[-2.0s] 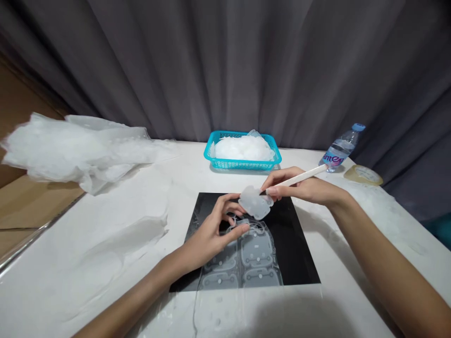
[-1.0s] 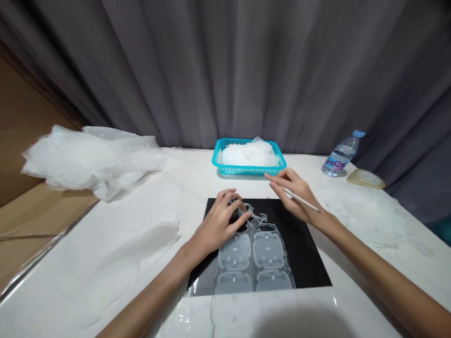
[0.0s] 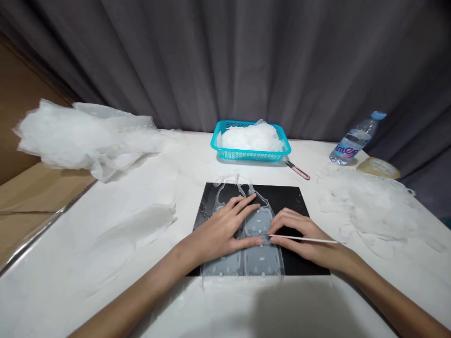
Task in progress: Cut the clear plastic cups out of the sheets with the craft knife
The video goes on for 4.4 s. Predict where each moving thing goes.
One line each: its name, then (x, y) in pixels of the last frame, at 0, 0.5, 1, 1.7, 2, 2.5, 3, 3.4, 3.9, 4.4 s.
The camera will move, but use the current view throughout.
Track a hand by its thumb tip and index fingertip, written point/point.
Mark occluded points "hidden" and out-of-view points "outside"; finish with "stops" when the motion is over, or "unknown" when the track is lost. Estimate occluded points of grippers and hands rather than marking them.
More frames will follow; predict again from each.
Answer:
white craft knife: (304, 239) (298, 238) (303, 252) (299, 273) (332, 148) (297, 175) (298, 176) (298, 176) (296, 178) (296, 180)
clear plastic cup: hidden hidden hidden hidden (307, 133) (253, 203) stops
left hand: (264, 248)/(264, 207) (266, 251)/(261, 199) (264, 246)/(268, 211) (262, 244)/(255, 194) (259, 241)/(248, 191) (259, 223)/(256, 208) (254, 210)/(264, 223) (255, 208)/(267, 219) (253, 206)/(259, 223) (249, 210)/(257, 216)
right hand: (271, 238)/(271, 238) (268, 240)/(267, 237) (271, 240)/(271, 244) (267, 234)/(256, 226) (314, 137)/(308, 144) (267, 184)/(260, 192) (271, 185)/(263, 192) (274, 184)/(265, 191) (274, 185)/(265, 196) (272, 188)/(263, 197)

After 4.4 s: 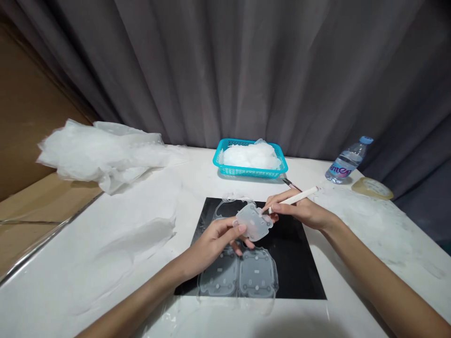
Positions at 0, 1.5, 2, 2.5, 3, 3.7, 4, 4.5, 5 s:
white craft knife: (292, 200) (256, 259) (270, 246) (294, 221) (263, 251) (258, 272) (257, 267) (257, 280) (258, 285)
clear molded plastic sheet: (238, 263) (227, 267) (233, 264) (234, 260) (237, 262) (234, 261) stops
left hand: (248, 228)/(256, 233) (223, 277)/(230, 226) (225, 275)/(226, 226) (226, 269)/(226, 224) (231, 263)/(229, 222) (230, 264)/(231, 226) (226, 264)/(232, 227) stops
right hand: (270, 207)/(261, 215) (228, 262)/(228, 258) (241, 241)/(239, 240) (271, 213)/(270, 212) (236, 246)/(235, 245) (229, 259)/(226, 255) (229, 260)/(227, 256) (229, 255)/(231, 256) (235, 256)/(231, 255)

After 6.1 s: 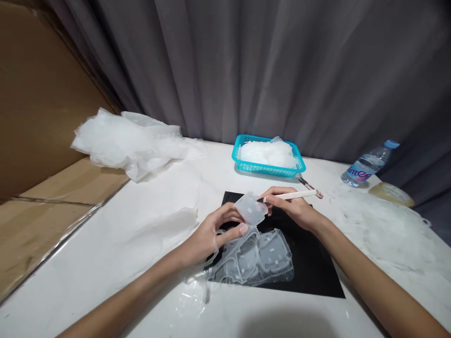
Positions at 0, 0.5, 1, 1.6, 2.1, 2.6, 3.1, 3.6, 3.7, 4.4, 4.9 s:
white craft knife: (290, 195) (292, 198) (295, 197) (298, 195) (302, 186) (290, 160) (328, 255) (322, 292) (323, 293) (313, 260) (309, 259)
clear molded plastic sheet: (252, 257) (252, 258) (255, 257) (256, 257) (253, 256) (253, 256) (256, 256) (254, 249) (254, 249) (259, 243) (253, 239)
clear plastic cup: (251, 209) (252, 215) (254, 215) (258, 215) (260, 195) (278, 146) hidden hidden hidden hidden hidden
left hand: (248, 228)/(252, 215) (249, 225)/(248, 226) (249, 228)/(252, 229) (242, 234)/(251, 230) (242, 231)/(250, 224) (222, 227)/(240, 216) (233, 281)/(228, 272) (249, 193)/(242, 197) (251, 188)/(246, 190) (276, 278)/(278, 224) (264, 265)/(273, 222)
right hand: (266, 198)/(259, 202) (270, 201)/(262, 206) (272, 200)/(264, 207) (275, 196)/(267, 203) (278, 181)/(271, 185) (278, 149)/(273, 147) (297, 230)/(284, 212) (286, 257)/(286, 262) (284, 258)/(288, 265) (289, 235)/(282, 228) (283, 239)/(280, 227)

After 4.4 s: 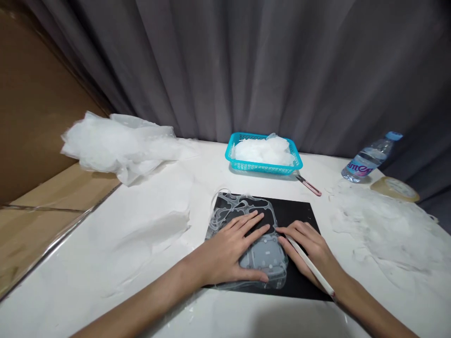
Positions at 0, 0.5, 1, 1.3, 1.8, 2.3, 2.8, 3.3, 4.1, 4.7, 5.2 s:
white craft knife: (309, 264) (304, 262) (302, 263) (316, 253) (307, 261) (305, 264) (305, 267) (307, 277) (305, 280) (302, 284) (343, 188)
clear molded plastic sheet: (252, 246) (246, 243) (251, 236) (255, 227) (253, 227) (253, 224) (253, 225) (253, 224) (256, 224) (251, 220) (269, 222)
left hand: (269, 283)/(273, 226) (257, 270)/(268, 224) (258, 261)/(263, 229) (260, 250)/(273, 227) (262, 257)/(273, 237) (262, 253)/(270, 245) (266, 252)/(269, 245) (267, 252)/(271, 241) (273, 258)/(258, 238) (269, 240)/(269, 258) (263, 249)/(252, 267)
right hand: (283, 237)/(276, 230) (278, 241)/(274, 229) (280, 243)/(273, 228) (287, 235)/(277, 221) (279, 259)/(275, 257) (278, 258)/(266, 255) (276, 258)/(269, 256) (279, 257)/(276, 258) (276, 253)/(269, 247) (273, 256)/(263, 244) (311, 179)/(308, 170)

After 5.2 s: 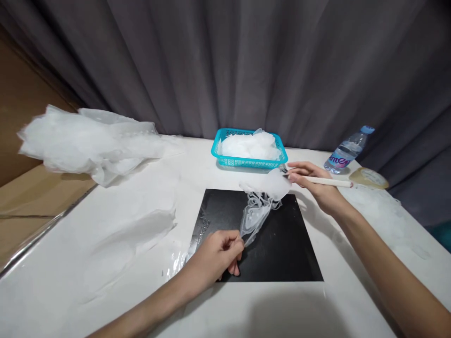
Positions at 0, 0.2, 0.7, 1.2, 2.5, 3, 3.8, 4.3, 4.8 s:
white craft knife: (321, 180) (306, 186) (325, 181) (276, 224) (272, 210) (279, 205) (272, 249) (269, 239) (260, 235)
clear molded plastic sheet: (254, 216) (257, 226) (254, 229) (252, 221) (254, 219) (263, 198) stops
clear plastic cup: (276, 184) (264, 205) (242, 215) (231, 222) (226, 249) (246, 237) (246, 236) (244, 233) (244, 237)
left hand: (249, 242)/(239, 260) (253, 238)/(232, 239) (249, 218)/(252, 214) (244, 224)/(236, 207) (246, 241)/(235, 244) (245, 234)/(245, 234) (242, 246)/(251, 245) (243, 236)/(249, 232) (247, 235)/(248, 228)
right hand: (293, 173)/(291, 165) (274, 195)/(263, 183) (294, 164)/(279, 190) (251, 220)/(252, 228) (266, 207)/(273, 216) (269, 212)/(272, 212) (265, 239)/(264, 242) (264, 236)/(264, 237) (261, 229)/(258, 230)

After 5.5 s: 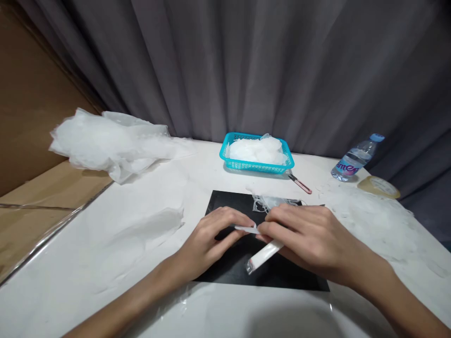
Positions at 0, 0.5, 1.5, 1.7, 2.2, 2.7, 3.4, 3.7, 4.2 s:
white craft knife: (265, 254) (264, 240) (264, 239) (264, 241) (284, 212) (275, 224) (293, 235) (303, 214) (287, 212)
clear molded plastic sheet: (271, 202) (271, 202) (271, 202) (271, 202) (270, 204) (270, 203) (270, 223) (274, 228) (255, 230)
clear plastic cup: (248, 229) (245, 225) (241, 221) (241, 222) (227, 181) (242, 149) hidden hidden hidden
left hand: (243, 230)/(252, 230) (243, 227)/(247, 226) (239, 222)/(248, 218) (241, 224)/(249, 220) (229, 185)/(229, 191) (250, 161)/(247, 154) (266, 236)/(259, 225) (259, 211)/(246, 213) (247, 210)/(244, 201)
right hand: (268, 236)/(268, 239) (263, 225)/(266, 229) (259, 223)/(257, 223) (257, 224)/(253, 222) (276, 218)/(281, 210) (280, 217)/(274, 217) (280, 228)/(275, 227) (288, 213)/(284, 208) (280, 217)/(277, 205)

